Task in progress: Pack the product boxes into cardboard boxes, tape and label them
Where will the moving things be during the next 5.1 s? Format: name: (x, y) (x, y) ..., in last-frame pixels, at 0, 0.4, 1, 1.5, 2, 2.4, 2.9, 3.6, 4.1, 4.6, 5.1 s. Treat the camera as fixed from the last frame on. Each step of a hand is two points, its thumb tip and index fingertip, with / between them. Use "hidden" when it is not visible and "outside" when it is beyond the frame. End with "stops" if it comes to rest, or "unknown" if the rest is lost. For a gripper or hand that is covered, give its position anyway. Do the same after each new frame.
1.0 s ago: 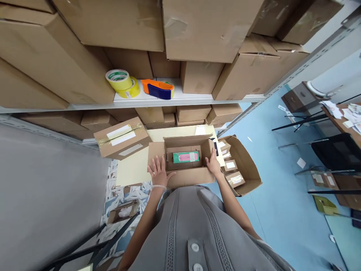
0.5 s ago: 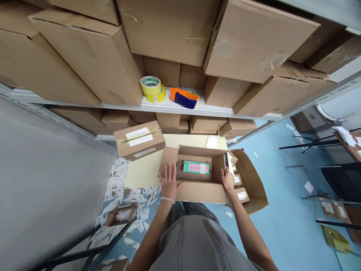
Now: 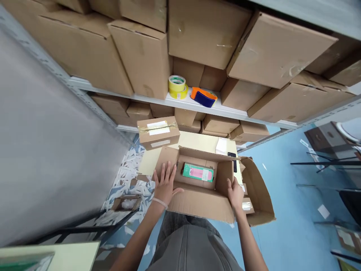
brown cardboard shipping box: (197, 183) (176, 221) outside outside outside outside outside outside (196, 220) (201, 170) (202, 160)
bunch of white paper strips: hidden hidden hidden hidden hidden hidden hidden outside (208, 251) (208, 173) (212, 159)
left hand: (181, 185)/(176, 167) (158, 245)/(138, 229) outside unknown
right hand: (228, 180)/(229, 180) (207, 194)/(208, 190) outside/(136, 259) outside outside outside outside (214, 260)/(214, 243) (228, 217)/(228, 210) (227, 176)/(230, 174) (224, 162)/(225, 160)

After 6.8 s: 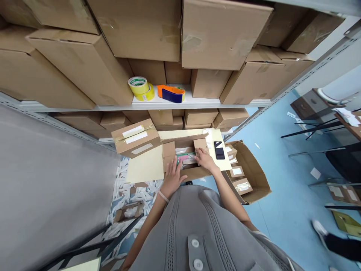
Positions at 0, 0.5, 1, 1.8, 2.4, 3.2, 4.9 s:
orange and blue tape dispenser: (171, 94) (171, 94) (171, 94) (171, 94) (171, 94) (189, 112) (196, 147)
left hand: (186, 175)/(182, 160) (186, 177)/(183, 159) (181, 156)/(176, 149) (187, 157)/(185, 147) stops
right hand: (196, 157)/(196, 149) (195, 156)/(196, 150) (197, 140)/(195, 133) (189, 158)/(189, 148) (175, 108)/(176, 97) (196, 102)/(193, 111) (201, 136)/(205, 146)

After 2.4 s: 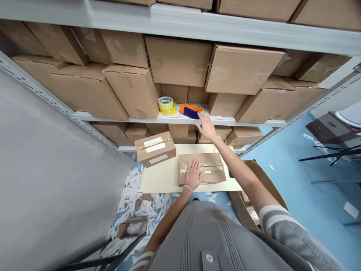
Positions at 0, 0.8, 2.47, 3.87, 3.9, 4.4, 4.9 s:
orange and blue tape dispenser: (191, 111) (207, 128) (211, 162) (199, 162) (199, 162) (199, 162) (244, 159)
right hand: (196, 124)/(197, 114) (215, 120)/(212, 127) (217, 151)/(221, 161) (206, 152)/(207, 162) (206, 152)/(207, 162) (204, 152)/(207, 161) (247, 148)/(251, 158)

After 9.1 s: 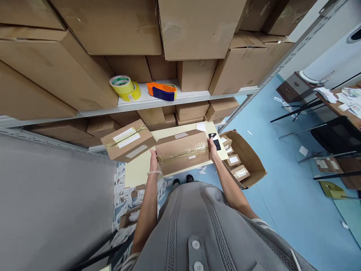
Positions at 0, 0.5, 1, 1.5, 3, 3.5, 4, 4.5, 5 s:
brown cardboard shipping box: (182, 152) (181, 154) (181, 156) (178, 151) (180, 147) (179, 157) (177, 157) (177, 153) (179, 161)
left hand: (150, 150)/(162, 150) (153, 158)/(160, 159) (149, 155)/(159, 158) unknown
right hand: (212, 138)/(201, 138) (207, 146)/(199, 147) (203, 142)/(195, 146) (208, 139)/(200, 137) (208, 134)/(200, 139) (203, 149)/(198, 154) (199, 147)/(196, 147) (203, 143)/(200, 141) (199, 145)/(197, 153)

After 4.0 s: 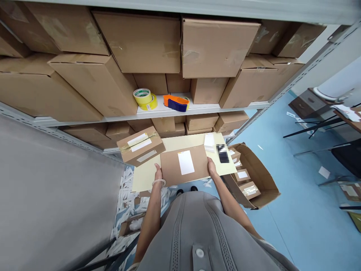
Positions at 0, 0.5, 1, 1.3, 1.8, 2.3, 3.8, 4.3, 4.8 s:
left hand: (156, 162)/(168, 166) (156, 161)/(165, 162) (159, 163)/(166, 167) (167, 160)/(168, 167) (170, 158)/(168, 166) (169, 157)/(167, 165) (171, 153)/(165, 148) (212, 142)/(209, 142) unknown
right hand: (208, 156)/(204, 157) (212, 153)/(208, 151) (207, 155)/(205, 162) (203, 153)/(204, 158) (204, 149)/(207, 152) (204, 149)/(206, 151) (210, 156)/(207, 157) (220, 153)/(218, 152) (220, 142)/(215, 141)

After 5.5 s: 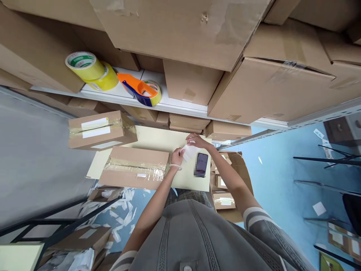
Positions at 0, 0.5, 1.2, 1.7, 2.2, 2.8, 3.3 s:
white shipping label: (190, 151) (189, 152) (189, 150) (184, 152) (181, 157) stops
left hand: (184, 150)/(185, 154) (180, 158)/(181, 159) (182, 146)/(181, 141) (178, 155)/(178, 154) (175, 156)/(172, 148) (181, 155)/(181, 154) (176, 153)/(177, 154)
right hand: (188, 144)/(189, 146) (195, 137)/(195, 140) (189, 143)/(189, 146) (188, 144)/(189, 146) (183, 148)/(185, 151) (183, 150)/(184, 152) (189, 141)/(189, 145)

